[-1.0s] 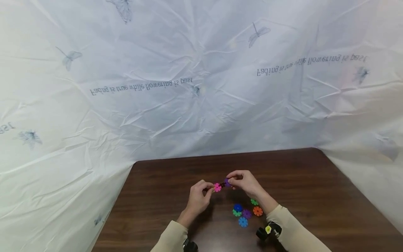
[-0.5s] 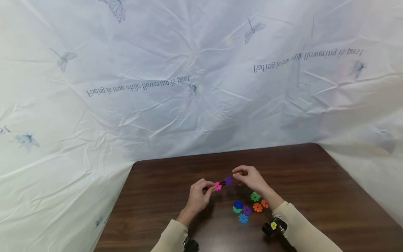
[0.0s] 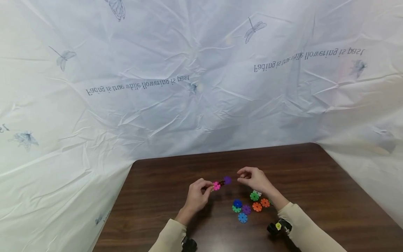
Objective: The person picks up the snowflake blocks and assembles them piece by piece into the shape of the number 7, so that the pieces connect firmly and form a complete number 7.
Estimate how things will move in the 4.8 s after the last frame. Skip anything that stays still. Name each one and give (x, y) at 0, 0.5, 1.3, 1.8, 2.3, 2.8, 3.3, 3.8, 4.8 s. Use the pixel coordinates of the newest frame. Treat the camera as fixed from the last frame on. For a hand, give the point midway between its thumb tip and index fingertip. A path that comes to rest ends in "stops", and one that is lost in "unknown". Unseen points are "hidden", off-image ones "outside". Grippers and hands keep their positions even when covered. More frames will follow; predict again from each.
white snowflake block: (259, 194) (259, 194) hidden hidden hidden (258, 193) (258, 193) (259, 193) (240, 180)
right hand: (240, 179) (244, 181) (248, 186) (250, 190) (254, 192) (258, 193) (258, 196) (257, 198) (242, 181)

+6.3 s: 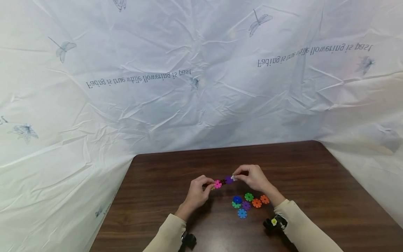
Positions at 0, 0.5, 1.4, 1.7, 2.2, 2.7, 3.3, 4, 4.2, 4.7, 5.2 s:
light green snowflake block: (249, 197) (249, 197) (249, 197) (249, 197) (249, 197) (249, 197) (248, 199) (248, 198) (247, 197) (244, 191) (242, 185)
right hand: (236, 178) (235, 177) (236, 178) (238, 177) (242, 185) (246, 191) (247, 195) (249, 198) (247, 197) (245, 187) (243, 182)

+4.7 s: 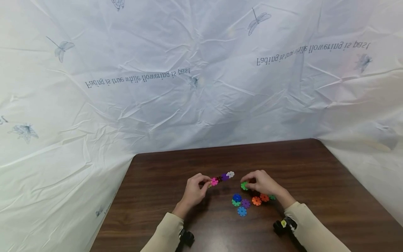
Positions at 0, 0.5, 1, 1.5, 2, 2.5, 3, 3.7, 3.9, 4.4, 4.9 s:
light green snowflake block: (244, 185) (242, 180) (240, 175) (239, 172) (237, 172) stops
right hand: (245, 186) (244, 181) (242, 176) (241, 172) stops

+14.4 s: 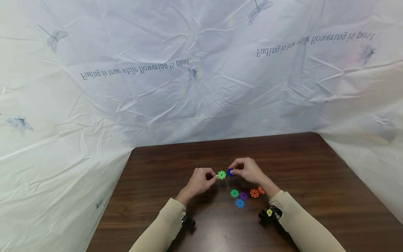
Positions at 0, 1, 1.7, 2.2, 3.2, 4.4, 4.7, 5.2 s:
dark blue snowflake block: (230, 173) (228, 172) (227, 174) (226, 173) (226, 174) (223, 171) stops
right hand: (232, 172) (230, 173) (230, 174) (229, 175) (228, 175) (232, 184) (232, 190) (235, 196)

